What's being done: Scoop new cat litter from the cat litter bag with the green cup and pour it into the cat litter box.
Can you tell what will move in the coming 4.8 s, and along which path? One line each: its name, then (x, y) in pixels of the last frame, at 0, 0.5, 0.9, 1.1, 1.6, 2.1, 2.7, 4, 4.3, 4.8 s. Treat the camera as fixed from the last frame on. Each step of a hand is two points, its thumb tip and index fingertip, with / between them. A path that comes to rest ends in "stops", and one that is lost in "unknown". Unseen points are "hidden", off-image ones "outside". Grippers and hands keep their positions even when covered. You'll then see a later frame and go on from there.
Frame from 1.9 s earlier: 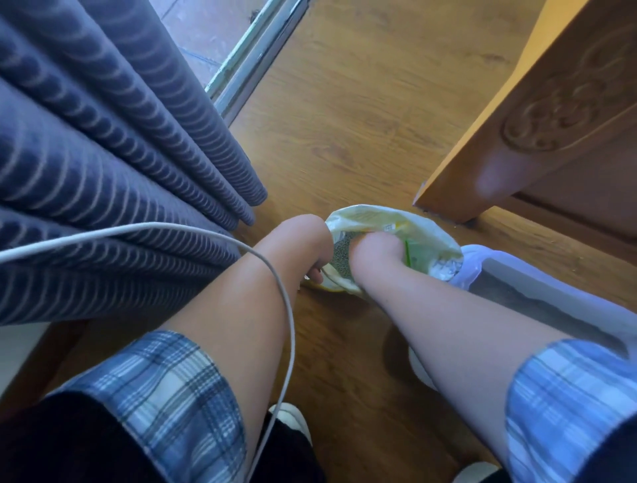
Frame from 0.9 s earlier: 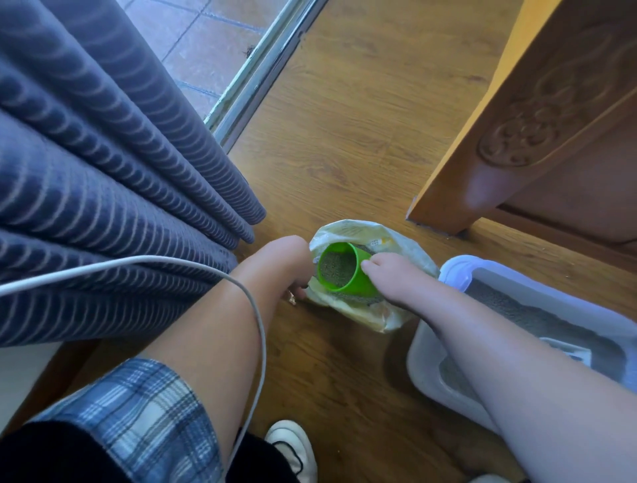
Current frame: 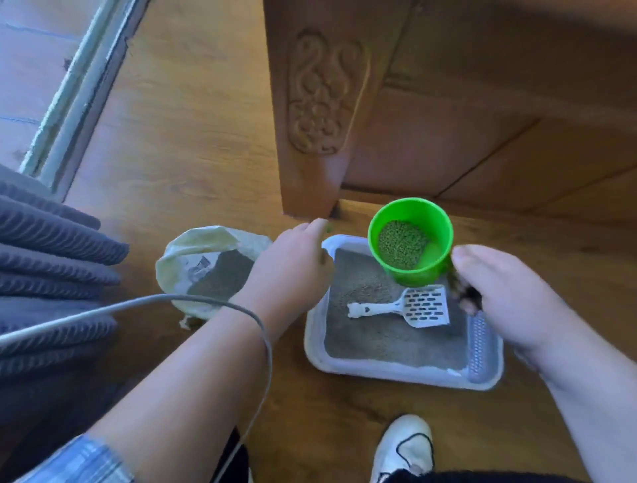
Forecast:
green plastic cup: (411, 242) (457, 310) (457, 280) (448, 277) (430, 262) (444, 266) (480, 264) (438, 317) (424, 322) (421, 324)
left hand: (320, 249)/(327, 230) (356, 307)/(356, 285) (350, 303)/(349, 282) (351, 304)/(349, 286) (342, 303)/(339, 277) (351, 298)/(350, 278) (369, 299)/(366, 276) (344, 300)/(354, 278) (341, 300)/(351, 277) (336, 300)/(345, 275)
right hand: (446, 247)/(448, 283) (474, 308)/(495, 338) (447, 289)/(469, 312) (434, 289)/(455, 310) (416, 272)/(425, 281) (421, 286)/(441, 304) (451, 284)/(476, 307) (410, 329)/(436, 336) (407, 328)/(444, 338) (404, 302)/(434, 324)

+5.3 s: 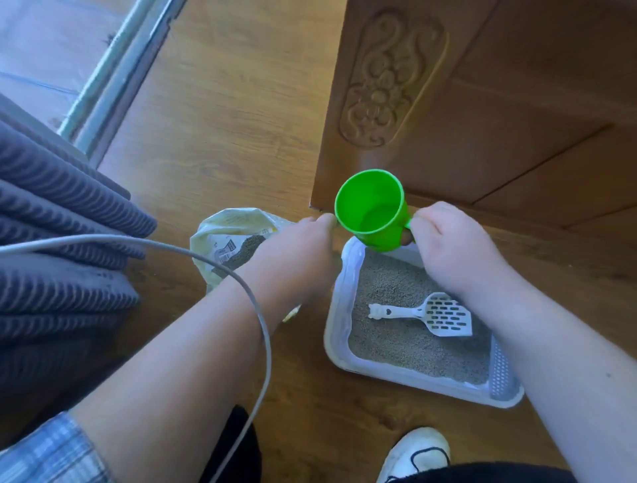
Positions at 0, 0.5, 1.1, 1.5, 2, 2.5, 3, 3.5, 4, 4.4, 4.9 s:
green plastic cup: (373, 210) (233, 255) (258, 252) (246, 272) (348, 277) (467, 283) (473, 284) (456, 284) (504, 359) (524, 365) (543, 375)
pale yellow cat litter bag: (237, 249) (261, 272) (261, 245) (264, 255) (254, 259) stops
left hand: (331, 245)/(333, 223) (191, 292)/(209, 267) (180, 309)/(192, 303) (186, 302)/(193, 304) unknown
right hand: (415, 218)/(415, 246) (229, 242)/(263, 258) (238, 285)/(238, 285) (256, 258)/(267, 268) unknown

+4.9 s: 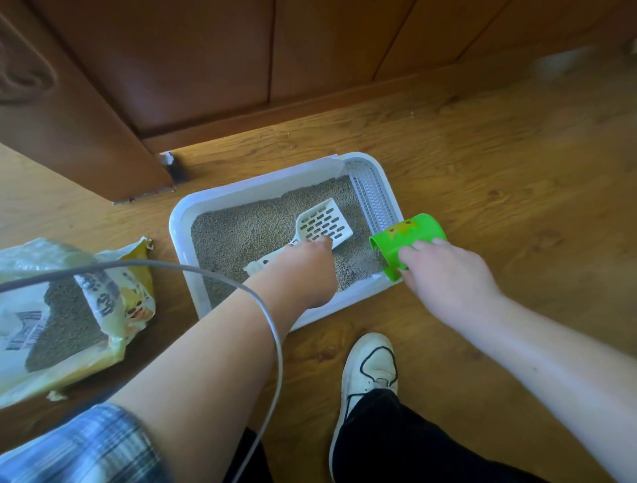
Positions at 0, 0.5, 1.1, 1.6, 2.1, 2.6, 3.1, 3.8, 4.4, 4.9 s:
green plastic cup: (407, 240) (405, 239) (375, 235) (321, 239) (108, 269) outside hidden hidden hidden hidden
left hand: (319, 266)/(323, 245) (314, 264)/(320, 245) (293, 265)/(300, 239) (252, 266)/(255, 237) (181, 268)/(177, 228) (94, 255)/(16, 140) unknown
right hand: (398, 265)/(405, 265) (408, 265)/(405, 265) (375, 256)/(379, 255) (349, 257)/(341, 259) (246, 230)/(268, 240) (164, 170)/(199, 178) unknown

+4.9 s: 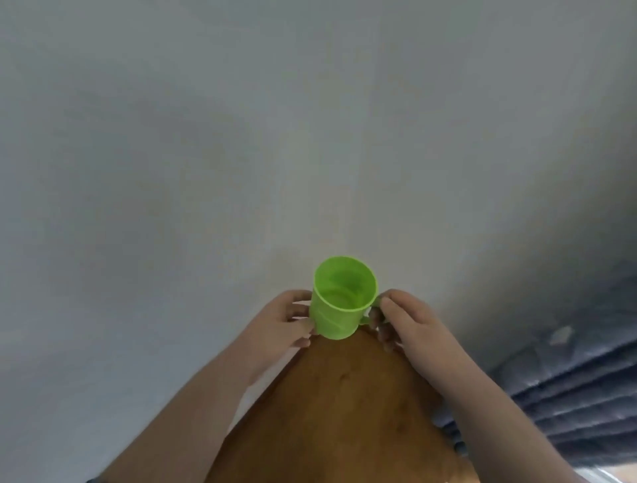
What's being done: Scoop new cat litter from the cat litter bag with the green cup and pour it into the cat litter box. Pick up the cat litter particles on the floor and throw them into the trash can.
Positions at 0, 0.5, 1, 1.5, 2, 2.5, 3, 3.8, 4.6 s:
green plastic cup: (342, 297) (299, 353) (294, 398) (300, 392) stops
left hand: (309, 325)/(317, 301) (281, 361)/(287, 352) (286, 407)/(283, 404) (285, 416)/(283, 404) (287, 409)/(287, 397) (301, 360)/(303, 344) (346, 351)/(355, 319) outside outside
right hand: (377, 301)/(374, 322) (315, 352)/(310, 361) (301, 402)/(296, 405) (303, 398)/(300, 403) (311, 402)/(312, 397) (342, 377)/(346, 361) (405, 393)/(421, 360) outside outside

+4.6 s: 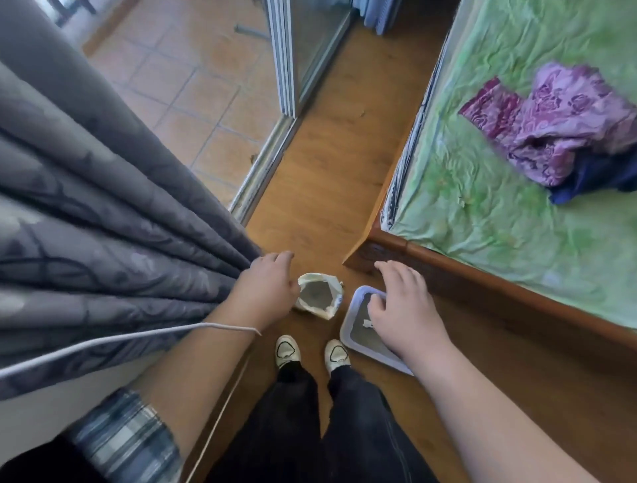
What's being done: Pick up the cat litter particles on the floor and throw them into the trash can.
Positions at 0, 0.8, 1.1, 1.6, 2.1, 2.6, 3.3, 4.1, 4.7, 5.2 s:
pale yellow cat litter bag: (317, 295) (319, 296) (319, 291) (327, 267) (363, 214) (397, 298) hidden outside outside outside
left hand: (295, 273)/(291, 246) (300, 291)/(295, 295) (293, 289)/(293, 291) (281, 261)/(283, 267) (254, 169)/(262, 168) (177, 419)/(193, 434) unknown
right hand: (378, 291)/(379, 260) (335, 292)/(343, 294) (342, 284)/(342, 289) (363, 261)/(361, 273) (526, 198)/(540, 238) outside unknown

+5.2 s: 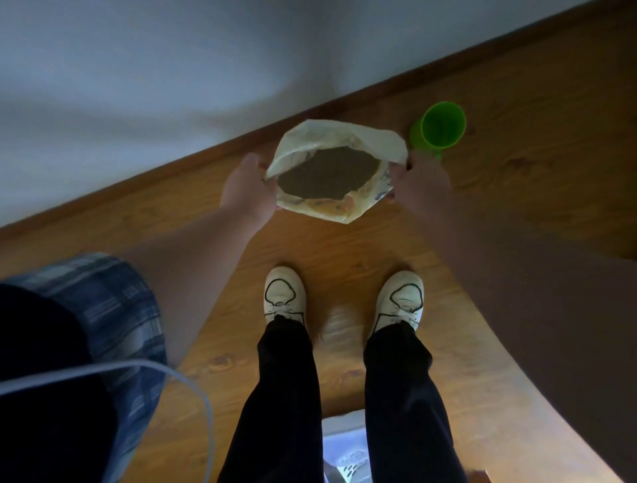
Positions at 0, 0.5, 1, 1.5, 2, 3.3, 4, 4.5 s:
pale yellow cat litter bag: (334, 170) (355, 205) (355, 205) (355, 205) (355, 205) hidden hidden hidden
white slotted litter scoop: (348, 472) (348, 472) (348, 472) (348, 472) (348, 472) (348, 472) (348, 472) (383, 470)
left hand: (275, 175)/(267, 162) (246, 224)/(238, 176) unknown
right hand: (389, 160)/(390, 166) (431, 179)/(419, 166) unknown

